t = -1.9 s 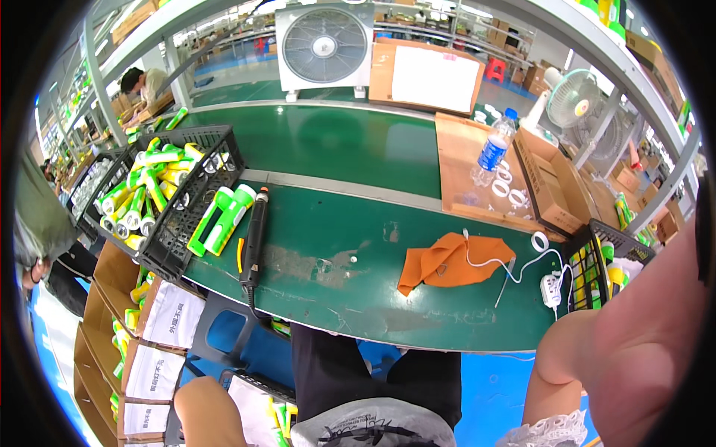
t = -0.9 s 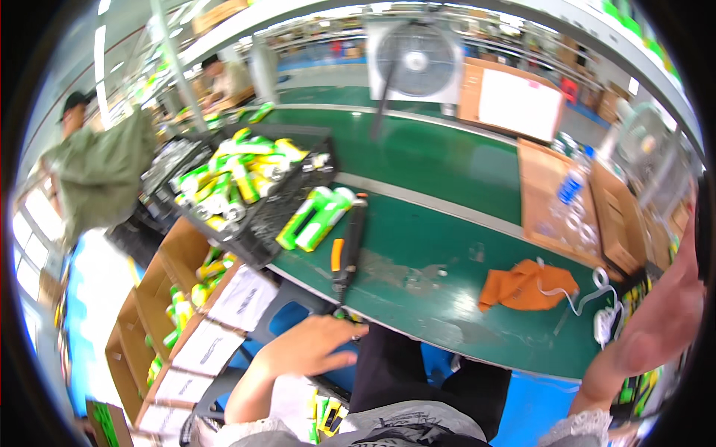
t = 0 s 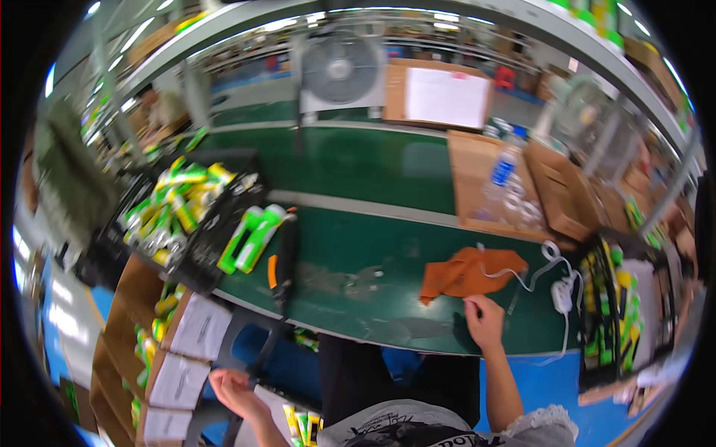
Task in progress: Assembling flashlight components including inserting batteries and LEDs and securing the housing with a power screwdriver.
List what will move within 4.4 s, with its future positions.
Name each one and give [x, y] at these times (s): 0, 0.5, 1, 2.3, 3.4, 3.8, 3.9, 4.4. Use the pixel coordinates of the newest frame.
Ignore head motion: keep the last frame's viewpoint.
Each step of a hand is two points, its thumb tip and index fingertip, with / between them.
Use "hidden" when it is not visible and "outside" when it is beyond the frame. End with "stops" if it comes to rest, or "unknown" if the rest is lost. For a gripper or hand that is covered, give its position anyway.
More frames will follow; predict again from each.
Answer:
left hand: [224, 375]/[227, 376] [240, 351]/[245, 359] [231, 347]/[239, 349] [216, 423]/[215, 406] [440, 349]/[438, 323] [467, 297]/[461, 302] [480, 292]/[471, 298] [503, 292]/[501, 287]
right hand: [468, 304]/[468, 302] [462, 306]/[464, 304] [507, 306]/[513, 296] [599, 328]/[592, 325] [455, 310]/[449, 313] [466, 354]/[457, 304] [470, 356]/[476, 297] [468, 325]/[483, 302]

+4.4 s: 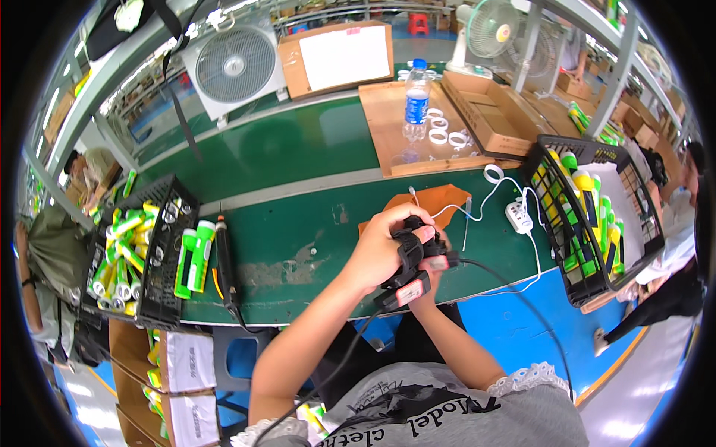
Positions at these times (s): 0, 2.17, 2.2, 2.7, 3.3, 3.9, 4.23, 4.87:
left hand: [432, 230]/[430, 225] [486, 329]/[513, 289] [464, 318]/[489, 288] [449, 297]/[464, 276] [441, 274]/[438, 280] [484, 259]/[477, 255] [494, 281]/[484, 280] [410, 253]/[422, 258]
right hand: [414, 274]/[425, 245] [476, 360]/[451, 352] [479, 361]/[454, 349] [475, 279]/[512, 205] [462, 207]/[491, 163] [504, 158]/[503, 131] [487, 135]/[469, 121] [490, 164]/[460, 187]

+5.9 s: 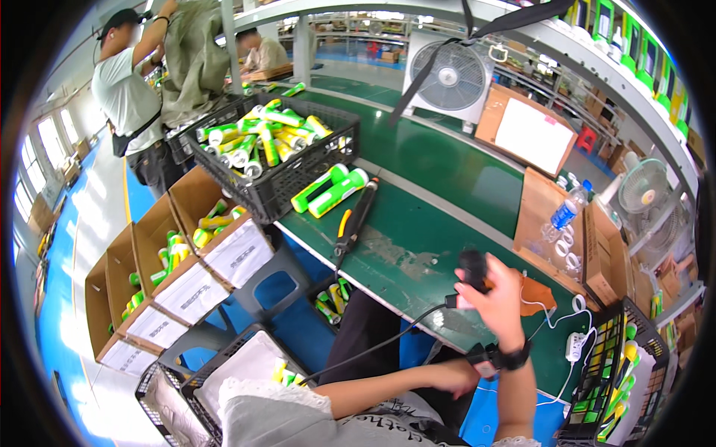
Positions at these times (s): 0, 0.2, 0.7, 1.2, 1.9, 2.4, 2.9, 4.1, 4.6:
left hand: [465, 394]/[464, 394] outside/[516, 439] [378, 401]/[414, 367] [262, 380]/[257, 422] [332, 360]/[333, 357] [381, 360]/[388, 354] [420, 360]/[438, 347] [480, 304]/[487, 301] [498, 281]/[495, 287]
right hand: [459, 287]/[468, 272] [437, 297]/[444, 284] [483, 379]/[502, 359] [408, 369]/[405, 358] [391, 349]/[389, 341] [396, 370]/[401, 356] [428, 363]/[432, 353] [400, 363]/[403, 357] [392, 361]/[396, 354]

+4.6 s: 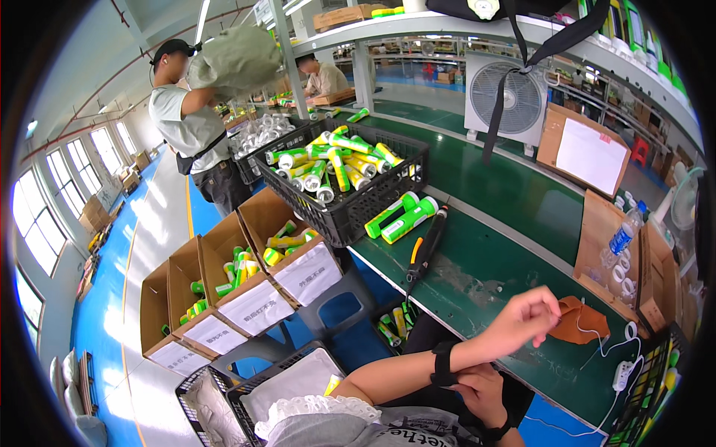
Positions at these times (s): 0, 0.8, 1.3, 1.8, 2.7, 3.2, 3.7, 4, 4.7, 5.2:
green and yellow flashlight: hidden hidden hidden hidden hidden hidden hidden [350, 116] [538, 276] [539, 292]
left hand: [556, 313]/[553, 319] [480, 205]/[484, 216] [541, 268]/[541, 266] [564, 330]/[562, 311] [443, 257]/[430, 222] [336, 168]/[332, 165] [318, 185]/[307, 169] [366, 126]/[355, 108] [541, 264]/[543, 267] [546, 278]/[546, 287]
right hand: [449, 387]/[453, 380] [512, 351]/[525, 317] [462, 345]/[475, 329] [600, 269]/[588, 267] [604, 312]/[594, 310] [629, 351]/[634, 350] [623, 381]/[622, 381] [576, 329]/[574, 326] [527, 311]/[541, 287] [536, 304]/[538, 302]

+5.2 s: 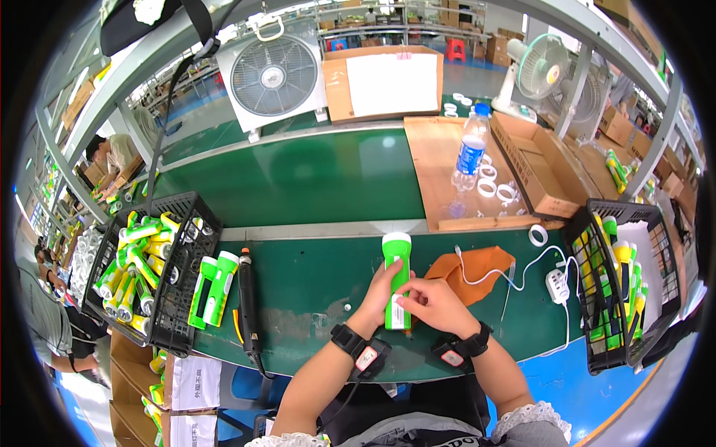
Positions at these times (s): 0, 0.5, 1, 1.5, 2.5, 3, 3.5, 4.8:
green and yellow flashlight: [397, 282] [394, 284] [372, 280] [388, 278] [406, 287] [410, 286] [398, 272] [361, 267]
left hand: [397, 260]/[406, 265] [388, 254]/[398, 254] [383, 279]/[367, 254] [396, 265]/[386, 254] [422, 292]/[399, 254] [423, 299]/[404, 253] [408, 277]/[387, 240] [352, 260]/[374, 267]
right hand: [399, 304]/[401, 297] [409, 303]/[400, 308] [406, 323]/[403, 323] [406, 287]/[424, 280] [429, 279]/[427, 269] [432, 274]/[435, 273] [457, 259]/[455, 255] [375, 310]/[400, 301]

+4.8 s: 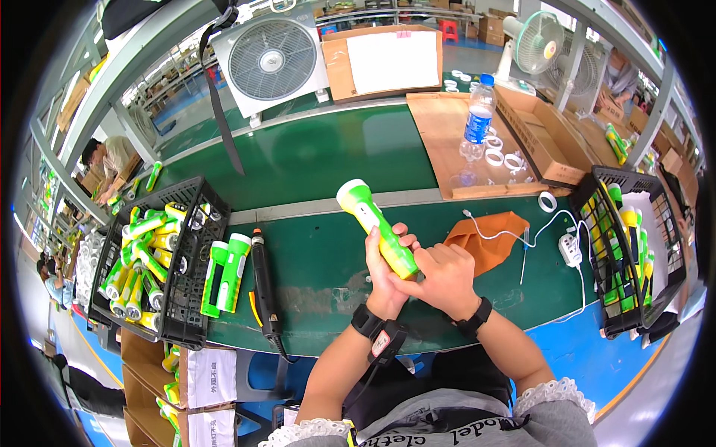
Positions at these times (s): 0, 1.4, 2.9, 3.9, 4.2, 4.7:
green and yellow flashlight: [379, 230] [327, 434] hidden hidden hidden hidden
green and yellow flashlight: hidden hidden [142, 263] [412, 236] [407, 234] [401, 232]
left hand: [370, 224]/[392, 230] [338, 424]/[330, 420] [119, 282]/[130, 254] [409, 214]/[415, 217] [395, 206]/[407, 211] [391, 206]/[398, 204]
right hand: [396, 273]/[421, 261] [488, 287]/[499, 297] [416, 307]/[418, 274] [416, 250]/[418, 253] [439, 286]/[434, 279] [434, 297]/[436, 253]

